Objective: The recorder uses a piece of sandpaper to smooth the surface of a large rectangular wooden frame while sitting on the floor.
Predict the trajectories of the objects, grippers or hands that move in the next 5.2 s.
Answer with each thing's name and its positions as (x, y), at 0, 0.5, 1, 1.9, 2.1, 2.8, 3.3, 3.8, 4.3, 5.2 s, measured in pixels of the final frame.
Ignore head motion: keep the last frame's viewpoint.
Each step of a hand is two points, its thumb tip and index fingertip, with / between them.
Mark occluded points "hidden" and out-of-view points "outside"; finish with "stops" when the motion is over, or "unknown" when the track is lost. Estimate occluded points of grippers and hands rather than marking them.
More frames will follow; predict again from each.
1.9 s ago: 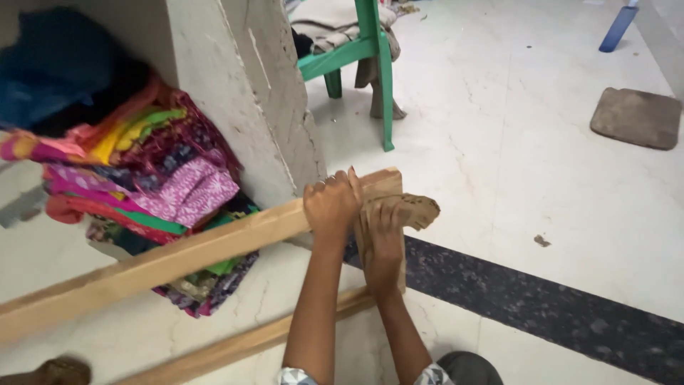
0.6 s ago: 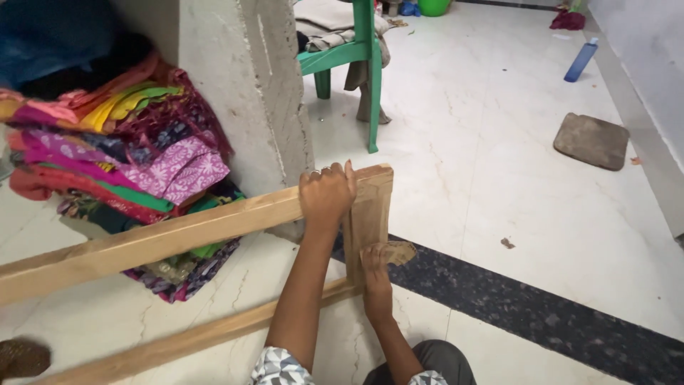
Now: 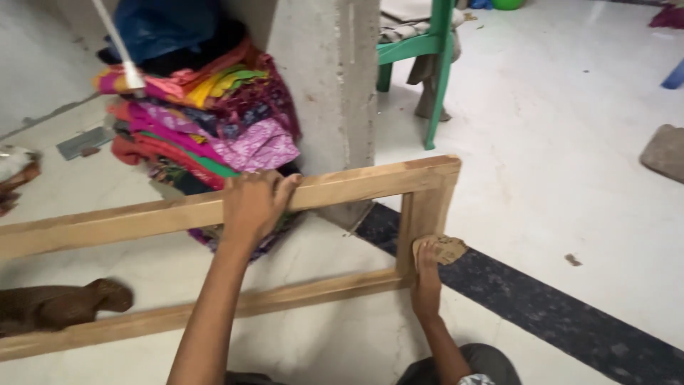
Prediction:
large rectangular wooden frame: (187, 212) (189, 206) (194, 208) (201, 206) (199, 204) (199, 205) (200, 207) (207, 203) (207, 203) (201, 207)
piece of brown sandpaper: (441, 250) (418, 265) (417, 271) (328, 285) (381, 279) (343, 282) (402, 278) (352, 260) (326, 279) (321, 283)
left hand: (297, 180)/(278, 185) (299, 208)/(272, 172) (298, 206)/(273, 174) stops
right hand: (423, 271)/(422, 244) (414, 301)/(395, 261) (404, 291)/(393, 267) (306, 298)/(302, 292) (362, 289)/(358, 283) (323, 288)/(320, 285) (380, 285)/(375, 277) (335, 277)/(335, 270) (315, 293)/(314, 286) (310, 294)/(304, 280)

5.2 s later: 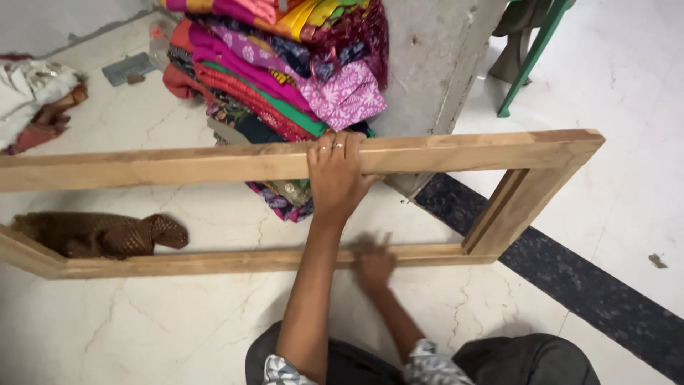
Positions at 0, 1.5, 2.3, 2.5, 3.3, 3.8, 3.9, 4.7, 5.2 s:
large rectangular wooden frame: (278, 161) (278, 196) (329, 220) (351, 217) (361, 196) (352, 194) (344, 177) (347, 107) (329, 110)
piece of brown sandpaper: (372, 250) (471, 270) (459, 258) (476, 260) (444, 275) (449, 259) (449, 254) (475, 221) (455, 223)
left hand: (381, 176)/(362, 137) (388, 213)/(371, 176) (365, 238)/(352, 206) (387, 230)/(370, 197) (500, 207)/(493, 166) (485, 192)/(503, 172) (473, 171)/(488, 155) (375, 272)/(350, 229) (371, 265)/(352, 227)
right hand: (360, 260)/(354, 245) (492, 249)/(473, 245) (479, 250)/(475, 246) (499, 255)/(495, 245) (471, 251)/(450, 246) (477, 228)/(444, 241) (469, 233)/(456, 230) (486, 213)/(477, 212) (439, 230)/(437, 214)

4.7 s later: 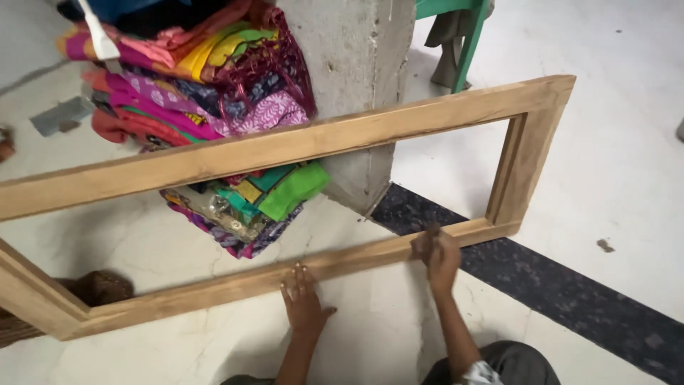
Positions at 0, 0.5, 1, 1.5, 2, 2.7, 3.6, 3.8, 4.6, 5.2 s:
large rectangular wooden frame: (283, 145) (267, 149) (270, 149) (269, 149) (267, 155) (266, 153) (273, 153) stops
piece of brown sandpaper: (427, 245) (412, 246) (351, 256) (390, 252) (430, 241) (437, 242) (431, 247) (337, 261) (338, 258) (410, 246)
left hand: (336, 311)/(305, 269) (333, 303)/(309, 266) (309, 289)/(305, 270) (296, 273)/(296, 258) (302, 281)/(294, 266) (307, 282)/(297, 266) (307, 281)/(297, 263) (305, 273)/(299, 261) (304, 270)/(303, 256) (311, 273)/(301, 256)
right hand: (436, 236)/(429, 234) (398, 255)/(394, 239) (342, 267)/(332, 251) (371, 256)/(368, 242) (414, 235)/(407, 230) (421, 234)/(420, 228) (426, 238)/(429, 226) (328, 265)/(321, 251) (327, 270)/(321, 249) (395, 245)/(391, 236)

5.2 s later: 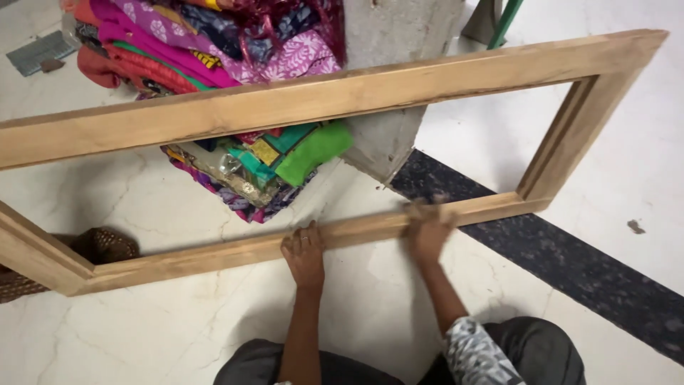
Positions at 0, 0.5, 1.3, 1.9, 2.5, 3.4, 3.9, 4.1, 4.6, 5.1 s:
large rectangular wooden frame: (289, 103) (273, 96) (259, 101) (259, 101) (269, 105) (263, 104) (252, 104) (257, 101) stops
piece of brown sandpaper: (427, 216) (423, 249) (386, 298) (390, 317) (403, 248) (365, 231) (364, 233) (317, 239) (325, 238) (389, 232)
left hand: (321, 239)/(311, 221) (360, 264)/(336, 230) (375, 291)/(373, 285) (378, 295)/(377, 296) (309, 277)/(295, 248) (298, 265)/(294, 235) (297, 262)/(293, 238) (299, 266)/(294, 236) (304, 267)/(293, 237) (301, 261)/(295, 232)
right hand: (412, 214)/(407, 205) (432, 238)/(420, 235) (396, 294)/(393, 279) (381, 316)/(379, 300) (403, 261)/(393, 241) (343, 240)/(337, 219) (342, 251)/(333, 234) (315, 253)/(314, 233) (312, 249)/(309, 226) (368, 222)/(369, 210)

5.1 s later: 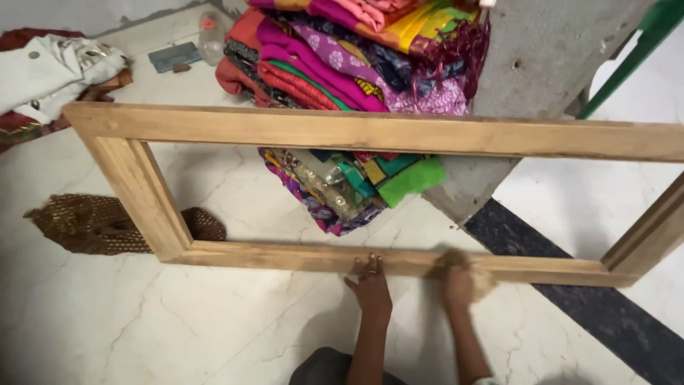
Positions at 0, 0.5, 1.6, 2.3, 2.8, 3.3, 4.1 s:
large rectangular wooden frame: (379, 132) (384, 126) (382, 130) (389, 133) (387, 130) (380, 130) (397, 127)
piece of brown sandpaper: (468, 276) (494, 270) (422, 257) (405, 263) (489, 272) (440, 270) (420, 270)
left hand: (378, 286)/(376, 257) (389, 308)/(377, 251) (388, 314)/(372, 255) (395, 312)/(379, 271) (394, 316)/(381, 258) (390, 309)/(382, 259) (387, 302)/(351, 264)
right hand: (447, 261)/(449, 250) (464, 253)/(464, 241) (410, 267)/(405, 251) (385, 278)/(381, 252) (467, 269)/(463, 247) (425, 279)/(417, 257) (405, 287)/(399, 262)

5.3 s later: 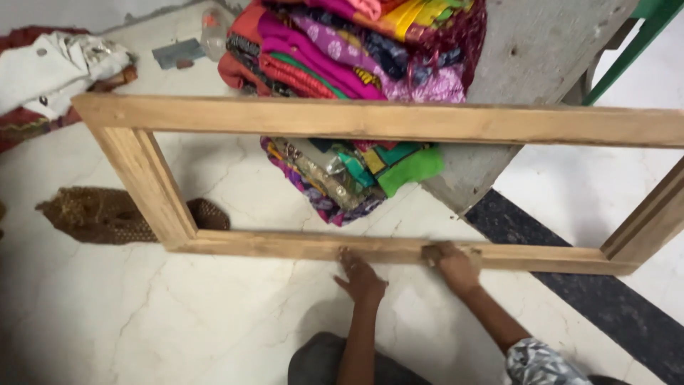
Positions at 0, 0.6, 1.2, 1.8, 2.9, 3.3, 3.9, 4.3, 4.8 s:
piece of brown sandpaper: (454, 256) (425, 239) (424, 238) (436, 245) (524, 259) (376, 236) (529, 255) (397, 241) (440, 240)
left hand: (388, 286)/(350, 256) (384, 286)/(358, 248) (387, 291)/(357, 248) (394, 298)/(356, 249) (387, 301)/(354, 249) (381, 306)/(355, 255) stops
right hand: (435, 260)/(427, 254) (406, 254)/(400, 240) (413, 259)/(402, 249) (412, 260)/(409, 248) (495, 254)/(490, 242) (359, 253)/(352, 244) (496, 254)/(492, 242) (374, 254)/(372, 246) (420, 257)/(417, 244)

